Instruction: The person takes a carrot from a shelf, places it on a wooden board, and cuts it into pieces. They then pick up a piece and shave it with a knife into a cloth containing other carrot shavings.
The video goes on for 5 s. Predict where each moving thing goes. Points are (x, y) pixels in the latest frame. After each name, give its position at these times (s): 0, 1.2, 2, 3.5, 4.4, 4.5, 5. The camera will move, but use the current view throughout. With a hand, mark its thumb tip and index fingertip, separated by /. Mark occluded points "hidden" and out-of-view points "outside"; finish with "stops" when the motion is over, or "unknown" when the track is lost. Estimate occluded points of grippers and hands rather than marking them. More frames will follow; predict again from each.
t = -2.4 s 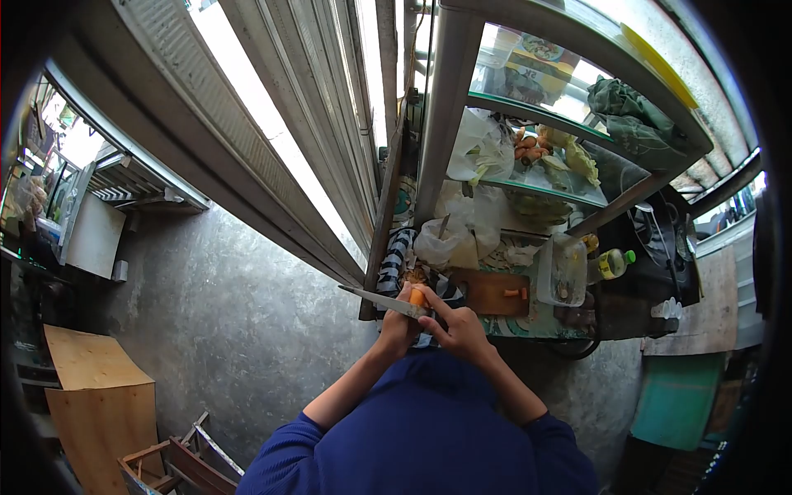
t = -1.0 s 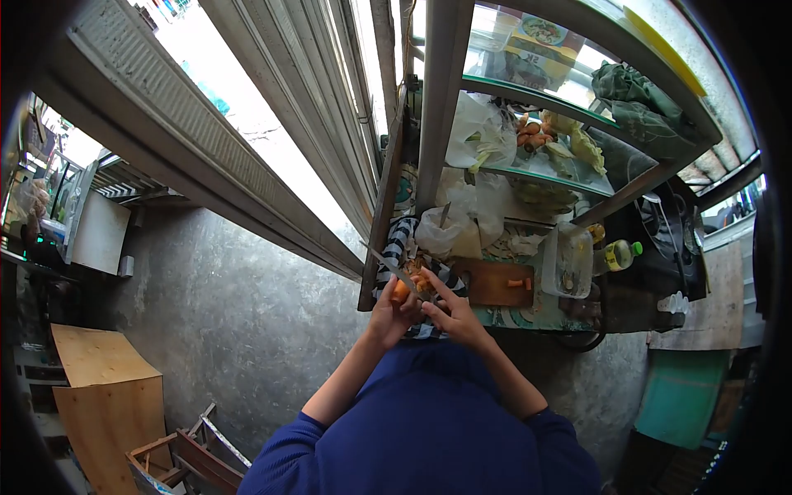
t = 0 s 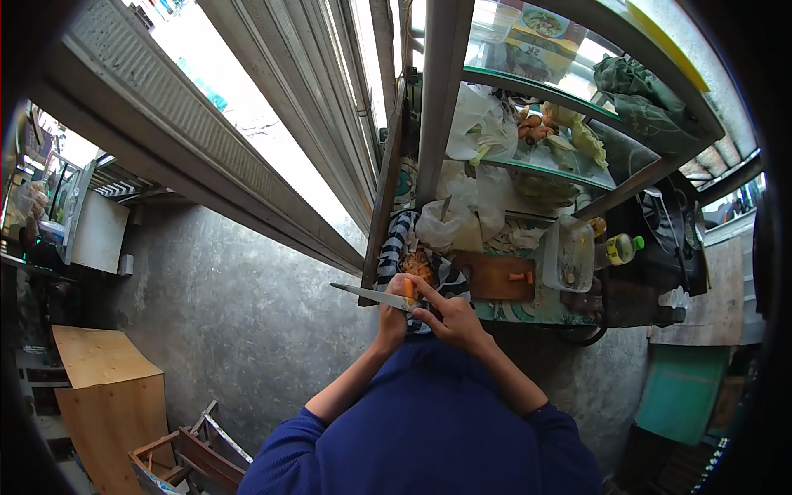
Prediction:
kitchen knife: (389, 299) (398, 282) (422, 273) (383, 303) stops
right hand: (415, 314)/(417, 274) (418, 304)/(415, 274) (437, 278)/(422, 272) (408, 316)/(411, 274) (401, 314)/(411, 273) (401, 314)/(410, 273) (408, 318)/(410, 275)

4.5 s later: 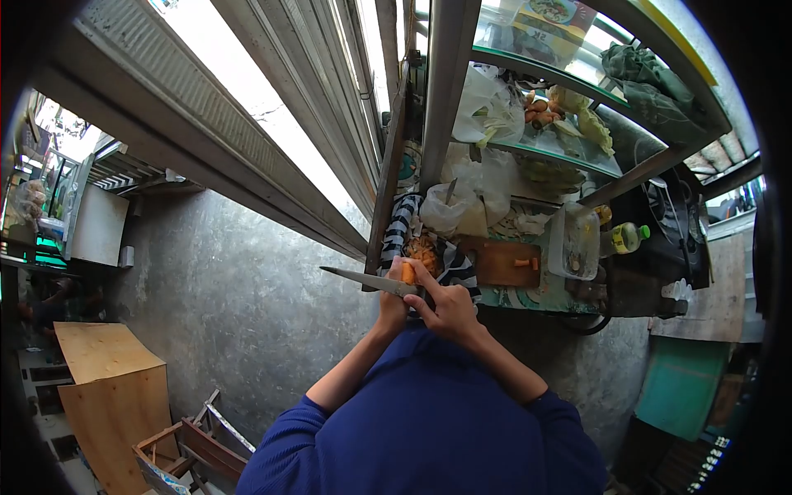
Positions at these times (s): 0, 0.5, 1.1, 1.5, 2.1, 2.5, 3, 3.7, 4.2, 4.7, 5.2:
kitchen knife: (382, 285) (384, 286) (390, 277) (391, 273) (401, 262) (414, 273) (467, 245) (500, 229) (428, 261) (392, 291) (396, 284)
left hand: (393, 258)/(416, 270) (395, 258)/(420, 269) (397, 262)/(420, 270) (384, 263)/(413, 271) (394, 260)/(416, 280) (389, 260)/(407, 283) (390, 265)/(403, 282) (398, 269)/(409, 285) (393, 263)/(414, 273) (393, 266)/(412, 270) (399, 273)/(418, 272)
right hand: (407, 300)/(416, 257) (414, 303)/(416, 259) (416, 297)/(414, 262) (412, 293)/(415, 259) (422, 286)/(418, 262) (432, 270)/(418, 256) (472, 250)/(471, 244) (488, 243)/(493, 247) (439, 274)/(444, 258) (416, 303)/(421, 264) (423, 299)/(423, 264)

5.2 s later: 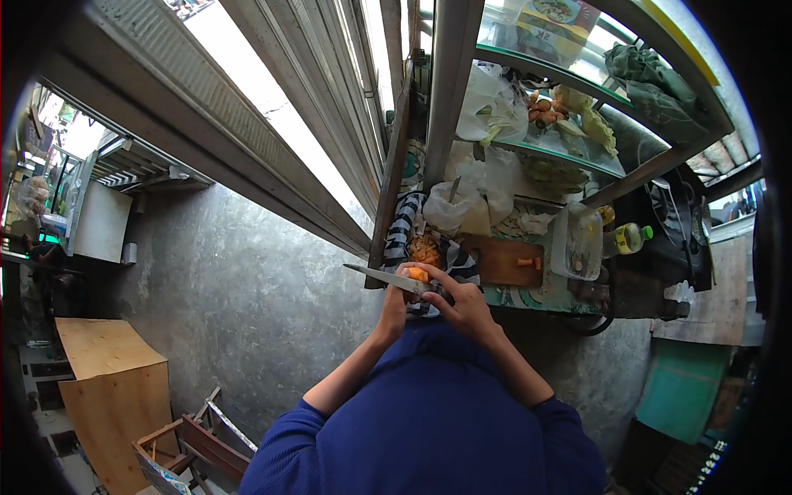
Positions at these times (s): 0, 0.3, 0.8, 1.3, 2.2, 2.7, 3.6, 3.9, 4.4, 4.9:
kitchen knife: (398, 281) (404, 275) (408, 272) (397, 282) (400, 269) (400, 255) (403, 264) (398, 274) (434, 278) (417, 270)
thick carrot piece: (417, 275) (421, 272) (422, 275) (413, 274) (410, 271) (411, 270) (414, 269) (411, 273) (407, 267) (396, 279)
left hand: (402, 270)/(421, 270) (401, 267)/(418, 263) (404, 260)/(416, 263) (395, 259)/(411, 269) (392, 272)/(401, 269) (400, 267)/(406, 265) (402, 270)/(407, 263) (398, 275)/(402, 263) (393, 259)/(405, 261) (389, 267)/(405, 272)
right hand: (426, 296)/(426, 261) (426, 292)/(431, 259) (433, 289)/(429, 262) (425, 299)/(423, 264) (420, 288)/(412, 258) (419, 280)/(415, 255) (420, 286)/(418, 258) (419, 292)/(418, 262) (441, 266)/(420, 262) (434, 277)/(429, 267)

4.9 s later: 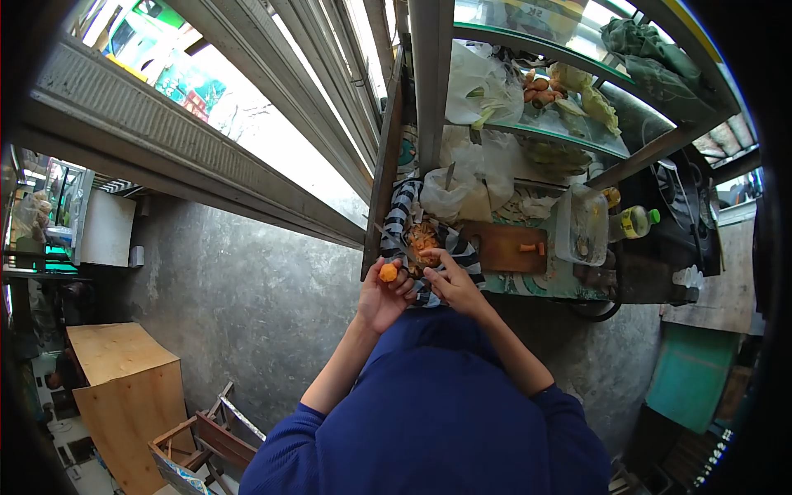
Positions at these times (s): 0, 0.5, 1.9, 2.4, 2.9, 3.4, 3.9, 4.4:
kitchen knife: (411, 261) (419, 254) (507, 260) (424, 274) (403, 283) (401, 286) (396, 278) (394, 284)
thick carrot piece: (389, 272) (407, 259) (500, 249) stops
thin carrot piece: (527, 247) (527, 247) (500, 250) (436, 255) (424, 262) stops
left hand: (382, 259)/(398, 264) (413, 267)/(403, 250) (494, 253)/(497, 255) (429, 254)/(444, 256) (417, 263)/(433, 267) (414, 262)/(432, 266) stops
right hand: (428, 268)/(424, 258) (436, 272)/(426, 266) (504, 252)/(497, 262) (448, 284)/(458, 242) (429, 295)/(433, 241) stops

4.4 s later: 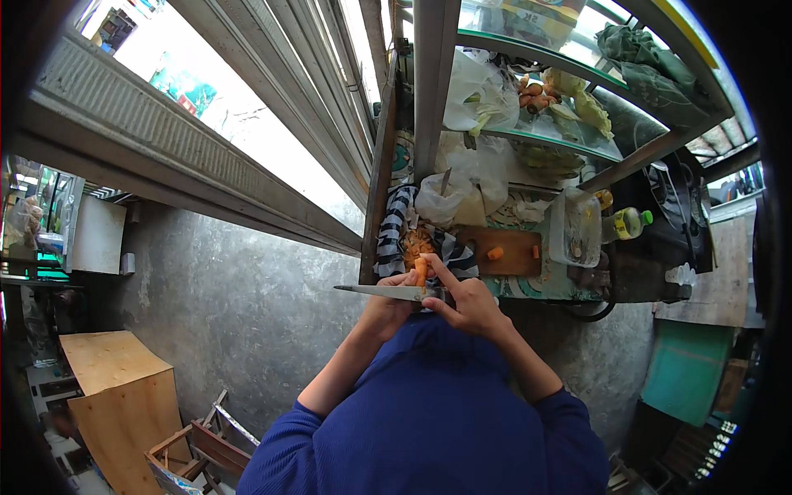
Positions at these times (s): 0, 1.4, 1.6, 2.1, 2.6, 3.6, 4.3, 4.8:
kitchen knife: (395, 292) (401, 262) (409, 259) (390, 281) (398, 261) (387, 295) stops
thin carrot piece: (421, 272) (413, 287) (404, 277) (401, 269) (410, 276) stops
left hand: (410, 271)/(430, 271) (406, 282)/(420, 286) (396, 276)/(412, 275) (394, 276)/(405, 273) (408, 280)/(416, 274) (397, 271)/(412, 271) stops
right hand: (426, 303)/(432, 253) (425, 283)/(419, 258) (426, 276)/(416, 257) (419, 291)/(416, 248) (421, 283)/(416, 256) (417, 304)/(420, 252) stops

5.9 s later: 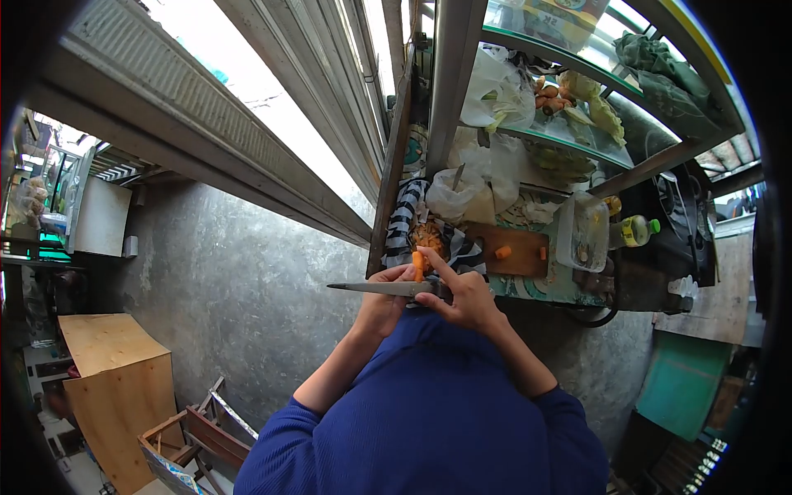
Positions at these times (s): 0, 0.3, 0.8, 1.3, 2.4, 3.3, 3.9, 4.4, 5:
kitchen knife: (391, 288) (397, 281) (398, 291) (404, 289) (398, 285) (401, 259) (397, 268) (430, 257) (418, 261)
thin carrot piece: (418, 266) (420, 267) (421, 268) (426, 270) (420, 273) (417, 282) (415, 267) (413, 264) (413, 273)
left hand: (405, 266)/(420, 264) (411, 275)/(423, 269) (410, 269)/(423, 267) (414, 271)/(427, 272) (409, 287)/(417, 277) (412, 279)/(424, 281) (413, 277)/(420, 279) (405, 262)/(419, 262) (408, 269)/(420, 273)
right hand: (419, 299)/(427, 244) (425, 295)/(430, 243) (428, 301)/(432, 245) (436, 302)/(432, 249) (428, 302)/(426, 255) (427, 283)/(421, 258) (427, 287)/(420, 260) (438, 268)/(430, 239) (446, 260)/(436, 280)

